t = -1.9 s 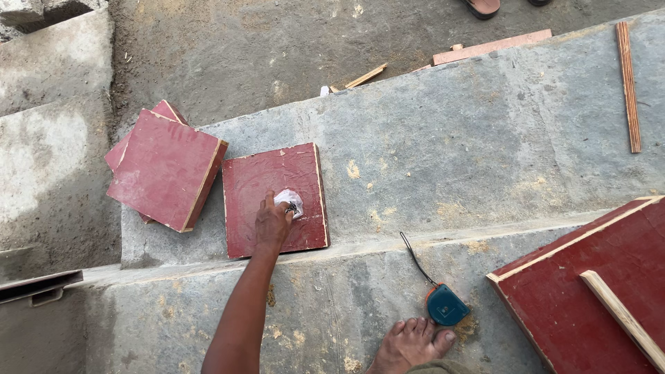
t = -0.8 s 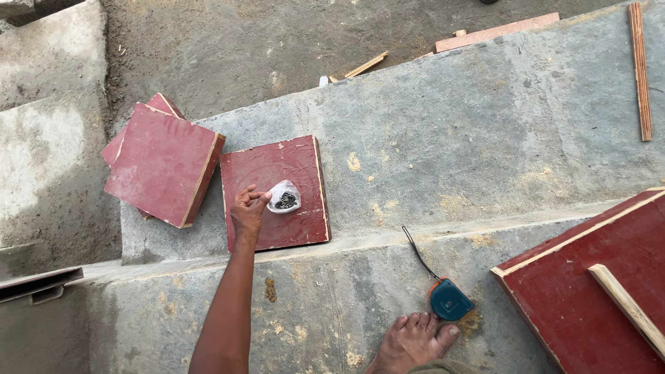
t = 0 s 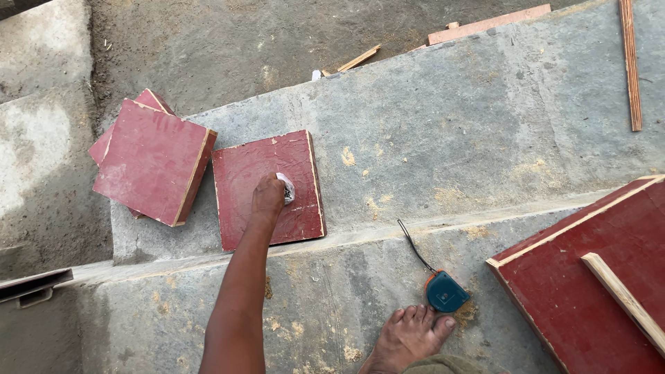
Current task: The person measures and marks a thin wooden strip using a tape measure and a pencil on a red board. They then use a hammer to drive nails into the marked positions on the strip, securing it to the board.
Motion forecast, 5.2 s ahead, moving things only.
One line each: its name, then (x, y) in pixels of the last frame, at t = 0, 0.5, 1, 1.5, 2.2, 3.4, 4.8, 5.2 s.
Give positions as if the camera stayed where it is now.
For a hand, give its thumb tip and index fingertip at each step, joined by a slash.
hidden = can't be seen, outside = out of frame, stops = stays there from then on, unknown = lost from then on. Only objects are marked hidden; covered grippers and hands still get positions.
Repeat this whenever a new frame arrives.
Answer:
pale wooden strip with black print on one side: (628, 303) (628, 303) (628, 303) (628, 303) outside outside outside outside
small metal nail: hidden (277, 192) (397, 257) (600, 367) (655, 338) (645, 335) outside outside
left hand: (278, 184)/(280, 187) (276, 189)/(279, 185) outside/(514, 368) (601, 369)/(600, 365) (651, 336)/(658, 335) (642, 336)/(651, 335) outside outside
right hand: (452, 320)/(430, 310) (452, 319)/(431, 305) outside outside outside outside outside outside

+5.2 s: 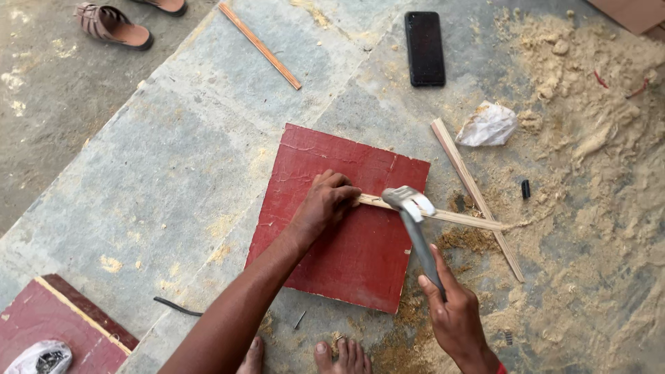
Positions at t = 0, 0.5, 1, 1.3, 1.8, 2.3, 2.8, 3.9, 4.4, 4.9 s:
steel claw hammer: (418, 241) (465, 225) (450, 249) (491, 249) (435, 251) (501, 246) (491, 269) hidden hidden hidden
pale wooden strip with black print on one side: (421, 210) (418, 205) (415, 207) (411, 191) (435, 209) (428, 204) (423, 191) (465, 144) (457, 154) (470, 157)
black smartphone: (425, 49) (425, 49) (425, 49) (425, 49) (425, 49) (425, 49) (425, 49) (437, 1) outside outside
small metal nail: (375, 199) (376, 195) (374, 199) (377, 191) (393, 202) (391, 199) (382, 193) (421, 146) (416, 151) (411, 156)
left hand: (356, 197)/(359, 189) (356, 201)/(359, 194) (355, 198)/(356, 193) (363, 199)/(356, 205) (362, 203)/(372, 198) (363, 201)/(372, 196) (364, 194)/(359, 196) (398, 149)/(396, 144) (385, 148)/(385, 140) (382, 149)/(385, 139)
right hand: (423, 279)/(431, 243) (453, 275)/(460, 243) (437, 287)/(441, 263) (473, 285)/(474, 261) (433, 298)/(449, 264) (478, 292)/(501, 257) (477, 302)/(479, 281) (405, 27)/(445, 18) outside outside

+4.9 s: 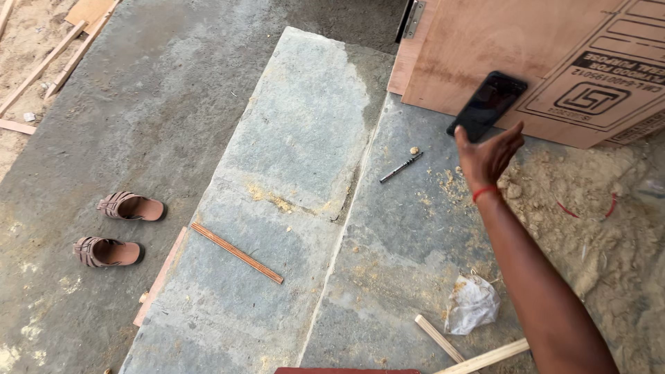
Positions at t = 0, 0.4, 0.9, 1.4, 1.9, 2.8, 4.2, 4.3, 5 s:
pale wooden strip with black print on one side: (484, 359) outside outside outside outside outside outside outside outside
black smartphone: (487, 106) (481, 129) (481, 129) (481, 129) (481, 129) (481, 129) (481, 129) (481, 129) hidden
left hand: (384, 359)/(385, 341) outside outside outside outside outside outside outside outside
right hand: (460, 129)/(526, 121) outside/(482, 365) outside outside outside outside outside outside outside

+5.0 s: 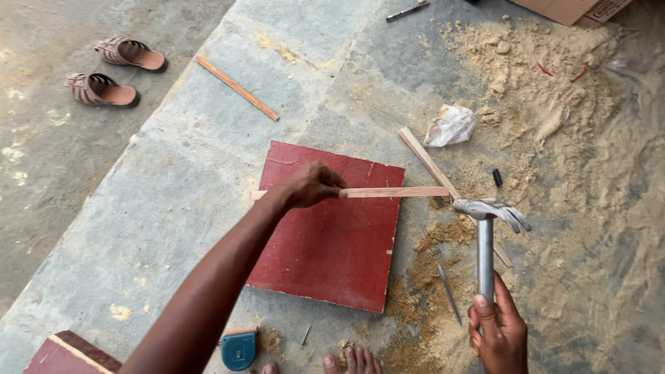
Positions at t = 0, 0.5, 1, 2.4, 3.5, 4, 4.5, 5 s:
steel claw hammer: (485, 260) (454, 248) (429, 241) (384, 254) (371, 251) (362, 252) (365, 248) (367, 232)
pale wooden strip with black print on one side: (351, 193) (296, 202) (295, 206) (288, 206) (280, 204) stops
small metal nail: (388, 185) (338, 194) (336, 202) (332, 207) (324, 207) stops
left hand: (344, 194)/(345, 193) (295, 202)/(298, 197) (294, 207)/(297, 202) (291, 209)/(291, 209) (302, 211)/(301, 206) (300, 210)/(299, 211) (295, 217)/(293, 221) (297, 214)/(297, 214)
right hand: (477, 295)/(486, 269) (455, 284)/(457, 255) (435, 280)/(438, 249) (393, 281)/(401, 247) (381, 275)/(387, 242) (377, 276)/(383, 243) (379, 271)/(385, 236) (387, 262)/(389, 226)

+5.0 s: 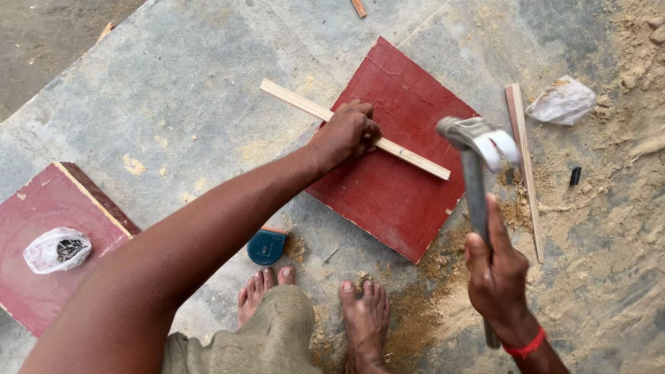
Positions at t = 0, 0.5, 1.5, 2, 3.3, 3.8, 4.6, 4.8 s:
steel claw hammer: (476, 199) (488, 224) (539, 289) stops
pale wooden strip with black print on one side: (355, 130) (360, 136) (377, 142) (376, 178) (442, 126) (430, 161) (447, 164) (436, 166)
small metal nail: (401, 152) (404, 156) (414, 164) (403, 164) (422, 153) (421, 157) (440, 144) (426, 149)
left hand: (370, 147)/(372, 148) (368, 148)/(371, 150) (355, 128)/(349, 130) (319, 210)/(335, 191) (385, 198)/(383, 181) (365, 141)/(375, 133) (404, 121)/(397, 119) (390, 128)/(385, 126)
right hand: (476, 233)/(491, 198) (466, 246)/(480, 205) (419, 266)/(436, 231) (392, 255)/(402, 232) (503, 71)/(489, 72) (497, 184)/(503, 176) (512, 210)/(502, 206) (493, 212)/(491, 204)

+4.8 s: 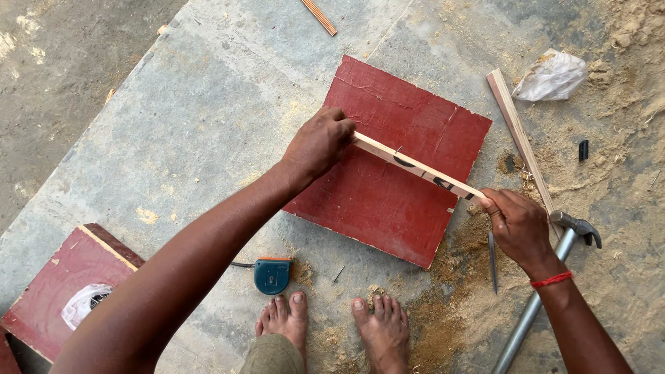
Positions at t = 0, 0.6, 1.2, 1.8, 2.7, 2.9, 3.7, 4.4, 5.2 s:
steel claw hammer: (545, 280) (545, 280) (550, 275) (460, 218) (520, 217) (476, 189) (479, 217) (541, 312) (548, 289)
pale wooden strip with black print on one side: (412, 165) (411, 173) (432, 183) (432, 182) (429, 179) (427, 179) (423, 196) (432, 191) (410, 202)
small metal nail: (398, 150) (394, 162) (392, 165) (390, 167) (389, 162) (387, 161) (384, 177) (393, 174) (393, 174)
left hand: (354, 136)/(350, 135) (353, 139)/(352, 143) (364, 154)/(361, 160) (363, 161)/(365, 163) (362, 158)/(360, 161) (362, 153)/(361, 157) (357, 163)/(358, 165) (337, 169)/(345, 147) (346, 182)/(339, 136)
right hand: (484, 201)/(483, 193) (476, 210)/(476, 191) (533, 276)/(563, 282) (459, 245)/(459, 252) (462, 227)/(465, 230) (467, 229)/(469, 234) (469, 241)/(472, 248) (523, 249)/(545, 233) (457, 266)/(464, 251)

